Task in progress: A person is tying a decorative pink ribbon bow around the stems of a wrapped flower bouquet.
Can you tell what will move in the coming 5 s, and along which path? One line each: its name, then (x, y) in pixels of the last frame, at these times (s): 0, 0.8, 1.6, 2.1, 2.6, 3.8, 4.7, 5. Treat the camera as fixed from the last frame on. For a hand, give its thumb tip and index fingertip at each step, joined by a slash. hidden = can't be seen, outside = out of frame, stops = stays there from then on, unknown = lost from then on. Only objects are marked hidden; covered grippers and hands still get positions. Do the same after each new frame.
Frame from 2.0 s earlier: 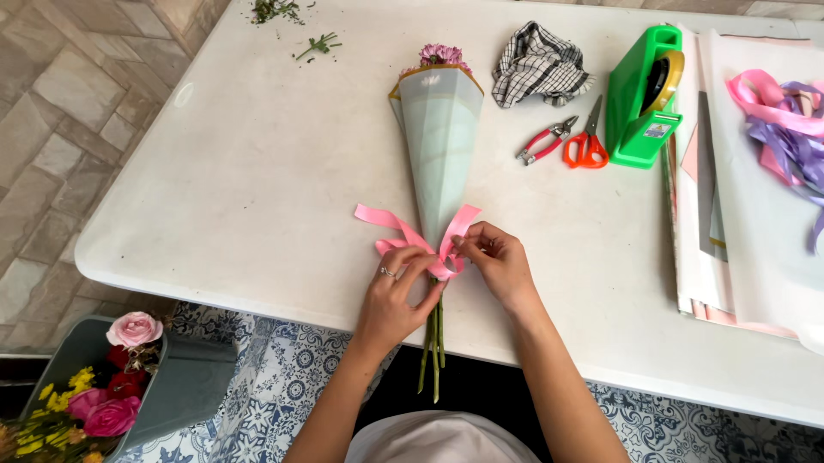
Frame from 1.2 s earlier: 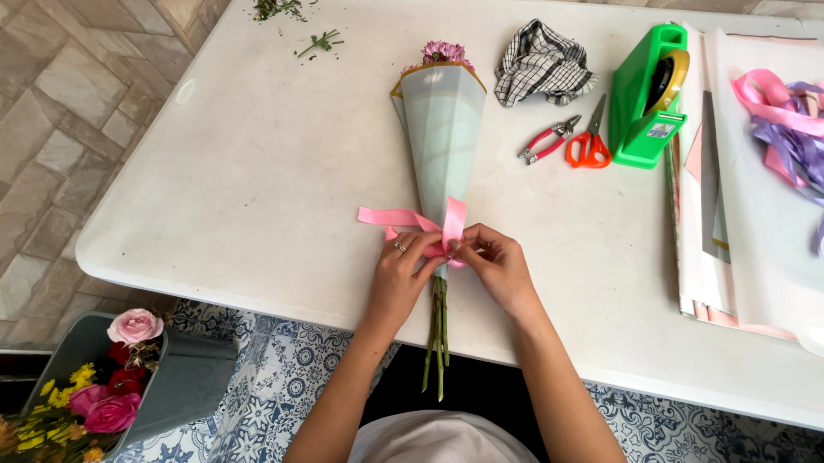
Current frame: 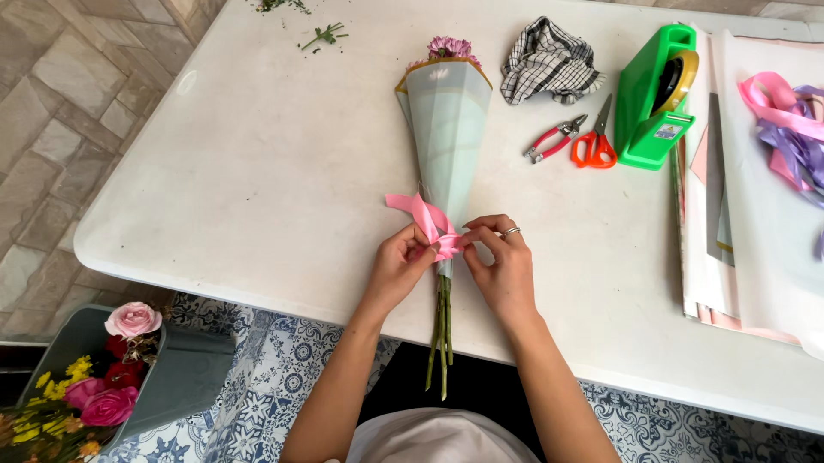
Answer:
left hand: (437, 248)/(432, 252) (430, 246)/(424, 252) (421, 250)/(418, 253) (418, 242)/(407, 231) (400, 228)/(407, 238) (407, 224)/(406, 230) (401, 222)/(399, 227) (396, 225)/(395, 195)
right hand: (465, 245)/(462, 246) (458, 259)/(461, 261) (460, 281)/(461, 283) (461, 273)/(464, 275) (464, 285)/(466, 291) (452, 275)/(460, 274) (466, 298)/(467, 301) (457, 254)/(459, 250)

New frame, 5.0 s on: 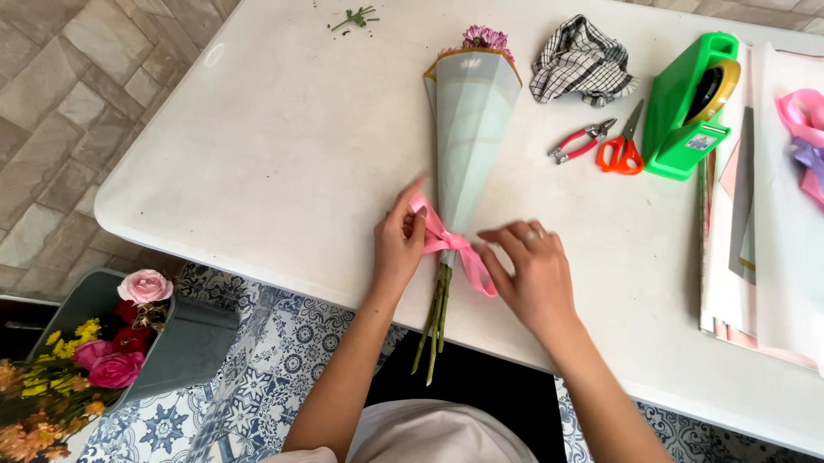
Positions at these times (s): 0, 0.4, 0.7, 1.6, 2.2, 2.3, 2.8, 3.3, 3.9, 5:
pink satin ribbon: (455, 242) (440, 241) (448, 238) (448, 237) (447, 241) (445, 241) (445, 239) (438, 244) stops
left hand: (418, 213)/(420, 182) (422, 217)/(434, 203) (426, 218)/(433, 202) (428, 211)/(428, 211) (424, 212)/(425, 208) (427, 210)/(427, 210) (410, 234)/(408, 238) (409, 227)/(398, 237) (410, 220)/(402, 230) (409, 221)/(402, 231)
right hand: (480, 247)/(482, 243) (445, 240)/(450, 233) (436, 219)/(438, 217) (464, 269)/(472, 269) (461, 284)/(469, 260) (460, 283)/(464, 257) (468, 272)/(473, 249) (468, 278)/(468, 280) (465, 282)/(464, 283) (470, 289)/(466, 292)

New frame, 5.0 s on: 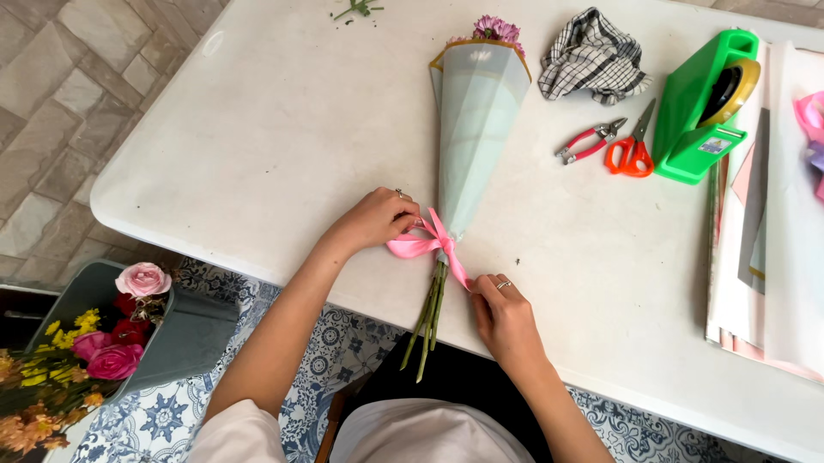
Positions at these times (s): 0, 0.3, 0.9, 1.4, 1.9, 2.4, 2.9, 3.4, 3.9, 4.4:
pink satin ribbon: (443, 242) (441, 243) (441, 242) (449, 241) (438, 232) (442, 226) (441, 236) (428, 232) stops
left hand: (413, 221)/(407, 231) (411, 219)/(405, 230) (411, 214)/(402, 227) (415, 227)/(425, 212) (435, 248)/(419, 182) (450, 240)/(425, 188) (417, 205)/(418, 175) (412, 199)/(424, 200) (417, 198)/(424, 199) (395, 226)/(383, 191)
right hand: (475, 293)/(471, 297) (479, 296)/(474, 302) (482, 308)/(475, 307) (481, 290)/(490, 253) (437, 227)/(436, 224) (445, 175)/(443, 167) (457, 274)/(467, 277) (451, 286)/(453, 291) (453, 289)/(455, 295) (445, 242)/(446, 205)

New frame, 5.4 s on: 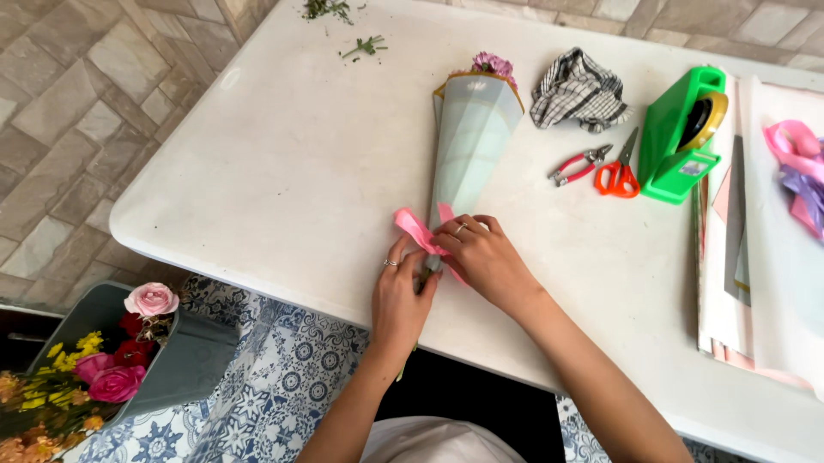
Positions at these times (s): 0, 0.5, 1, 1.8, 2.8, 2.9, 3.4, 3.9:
pink satin ribbon: (430, 242) (434, 245) (484, 230) (494, 222) (482, 228) stops
flower bouquet wrapped in pale green paper: (463, 171) (466, 170) (487, 154) (485, 147) (485, 152) stops
left hand: (437, 277)/(427, 257) (445, 273)/(433, 260) (484, 249)/(470, 228) (491, 195)/(503, 183) (479, 252)/(465, 238) (474, 247)/(462, 231) (474, 240)/(479, 234) (465, 234)/(474, 233)
right hand: (451, 256)/(442, 246) (452, 251)/(448, 249) (492, 241)/(497, 247) (487, 234)/(496, 224) (514, 216)/(516, 218) (511, 223)/(510, 220) (489, 243)/(490, 236) (491, 235)/(488, 225)

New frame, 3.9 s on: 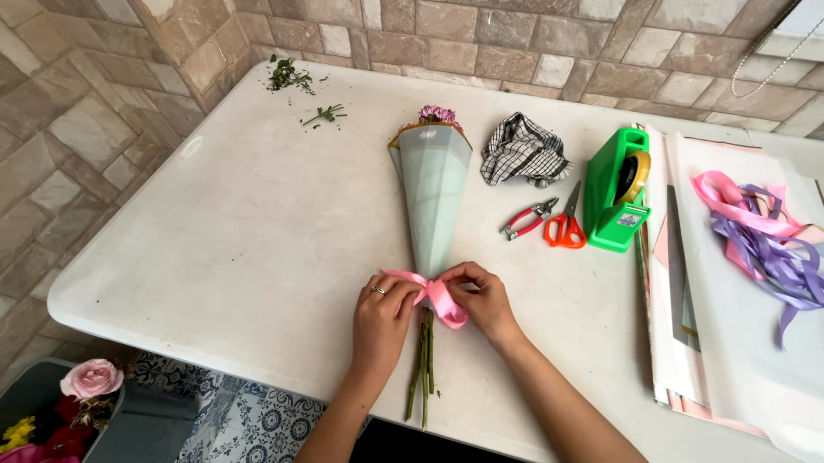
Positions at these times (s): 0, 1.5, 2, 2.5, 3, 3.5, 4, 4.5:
pink satin ribbon: (434, 291) (433, 293) (438, 287) (433, 298) (424, 298) (417, 300) stops
left hand: (414, 293)/(421, 292) (421, 290)/(428, 266) (431, 296)/(430, 286) (427, 287)/(428, 296) (427, 318)/(429, 317) (406, 327)/(428, 309) (405, 333)/(396, 319) (426, 309)/(407, 295)
right hand: (444, 291)/(441, 281) (464, 275)/(461, 266) (461, 282)/(462, 270) (447, 301)/(441, 293) (443, 300)/(439, 298) (429, 293)/(424, 291) (433, 301)/(413, 295) (428, 303)/(429, 297)

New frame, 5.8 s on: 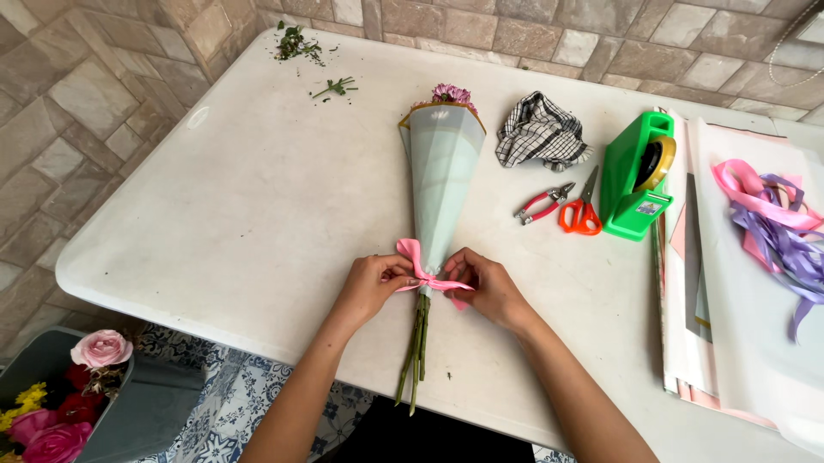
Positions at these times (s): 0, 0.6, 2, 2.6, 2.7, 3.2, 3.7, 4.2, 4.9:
left hand: (419, 284)/(420, 271) (433, 289)/(434, 282) (429, 299)/(431, 290) (432, 300)/(435, 283) (431, 301)/(436, 285) (415, 298)/(409, 252) (421, 287)/(413, 283) (400, 282)/(412, 277) (399, 280)/(411, 274)
right hand: (451, 299)/(446, 277) (437, 303)/(440, 272) (458, 274)/(460, 254) (455, 270)/(451, 267) (452, 275)/(448, 273) (439, 297)/(435, 283) stops

